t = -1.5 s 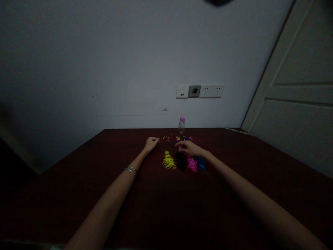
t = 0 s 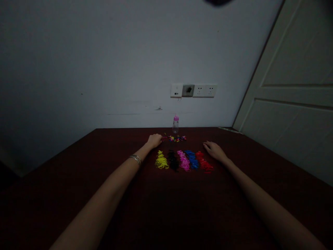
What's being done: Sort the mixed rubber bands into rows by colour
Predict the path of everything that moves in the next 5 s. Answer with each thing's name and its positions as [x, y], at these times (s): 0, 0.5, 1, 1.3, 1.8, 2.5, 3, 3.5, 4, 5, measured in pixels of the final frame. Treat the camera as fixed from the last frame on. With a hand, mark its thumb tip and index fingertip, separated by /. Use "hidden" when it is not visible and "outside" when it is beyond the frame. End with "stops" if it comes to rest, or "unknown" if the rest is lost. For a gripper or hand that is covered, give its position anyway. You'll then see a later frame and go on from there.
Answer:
black rubber band: hidden [164, 138] [165, 140] [177, 149] [177, 148] hidden hidden hidden hidden hidden
black rubber band: hidden hidden hidden hidden hidden hidden hidden [184, 139] [187, 140] [173, 150]
left hand: [161, 141]/[162, 141] [161, 139]/[161, 140] [164, 140]/[164, 141] [175, 147]/[177, 149] [176, 146]/[177, 147] [154, 136]/[154, 141] stops
right hand: [204, 145]/[202, 144] [204, 145]/[202, 144] [204, 145]/[202, 144] [204, 145]/[202, 144] [204, 145]/[202, 144] [204, 145]/[202, 143] [188, 142]/[187, 141] [186, 139]/[186, 140] [188, 139]/[188, 140] [174, 149]/[174, 151]

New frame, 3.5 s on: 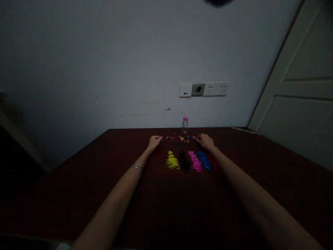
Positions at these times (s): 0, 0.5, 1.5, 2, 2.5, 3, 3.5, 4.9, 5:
black rubber band: [194, 139] [197, 140] [183, 150] hidden hidden hidden hidden hidden hidden
yellow rubber band: hidden hidden [167, 137] [167, 137] [167, 137] [167, 137] [167, 137] [168, 147] [169, 149]
left hand: [163, 137]/[162, 141] [162, 136]/[162, 141] [162, 136]/[162, 141] [162, 138]/[162, 140] [163, 139]/[164, 139] [167, 138]/[165, 138] [166, 138]/[165, 138] [166, 148]/[166, 148] [167, 150]/[167, 150]
right hand: [195, 139]/[196, 140] [197, 139]/[198, 141] [183, 150]/[184, 152] [205, 144]/[203, 144] [208, 145]/[206, 145] stops

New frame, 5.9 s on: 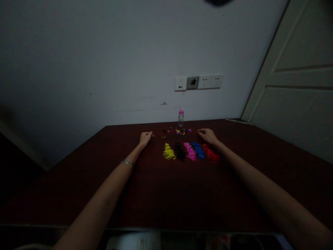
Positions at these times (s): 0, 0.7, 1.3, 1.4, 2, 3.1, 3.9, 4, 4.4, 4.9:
yellow rubber band: [164, 137] [163, 137] [163, 137] [163, 137] [166, 145] hidden hidden hidden hidden hidden
left hand: [152, 132]/[154, 136] [151, 131]/[153, 136] [151, 132]/[152, 136] [151, 132]/[152, 136] [151, 133]/[153, 136] [151, 133]/[153, 137] [163, 129]/[162, 131] [166, 131]/[165, 131] stops
right hand: [198, 133]/[196, 132] [163, 140]/[159, 139] [165, 139]/[162, 140] [165, 139]/[162, 139] [170, 143]/[163, 142] [203, 136]/[199, 133] [207, 139]/[205, 137] stops

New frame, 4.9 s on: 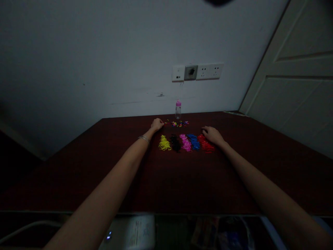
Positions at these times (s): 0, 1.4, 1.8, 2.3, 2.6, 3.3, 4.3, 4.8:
black rubber band: [164, 124] [169, 127] [173, 137] hidden hidden hidden hidden hidden
left hand: [164, 125]/[163, 125] [167, 128]/[168, 128] [171, 137]/[173, 137] [165, 128]/[164, 130] [153, 123]/[154, 127] stops
right hand: [203, 131]/[201, 129] [203, 131]/[201, 129] [203, 131]/[201, 129] [204, 131]/[202, 129] [204, 131]/[202, 129] [200, 125]/[199, 123] [184, 126]/[184, 125] [185, 124]/[184, 124]

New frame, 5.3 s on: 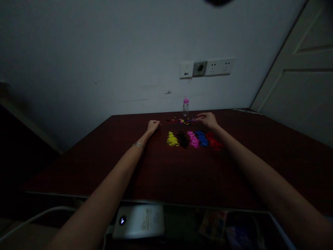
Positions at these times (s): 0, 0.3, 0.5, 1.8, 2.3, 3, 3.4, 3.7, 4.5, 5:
red rubber band: hidden hidden hidden [168, 120] [170, 122] [170, 121] [171, 121] [171, 122] [210, 135] hidden
left hand: [159, 122]/[160, 126] [159, 122]/[160, 126] [159, 123]/[160, 126] [161, 122]/[162, 124] [170, 123]/[169, 122] [170, 122]/[170, 122] [171, 122]/[171, 122] [171, 122]/[171, 122] [207, 135]/[209, 136] [180, 116]/[180, 119]

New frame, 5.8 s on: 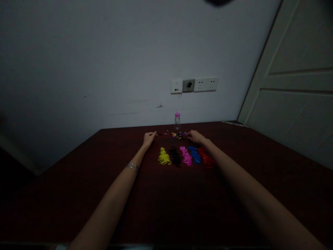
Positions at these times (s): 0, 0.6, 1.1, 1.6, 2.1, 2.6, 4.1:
red rubber band: hidden [187, 134] [193, 139] [201, 146] [198, 146] [200, 148] hidden
right hand: [188, 138]/[185, 138] [187, 138]/[187, 138] [193, 139]/[193, 140] [204, 147]/[203, 148] [199, 145]/[197, 148] [202, 146]/[201, 151] [205, 140]/[202, 142]

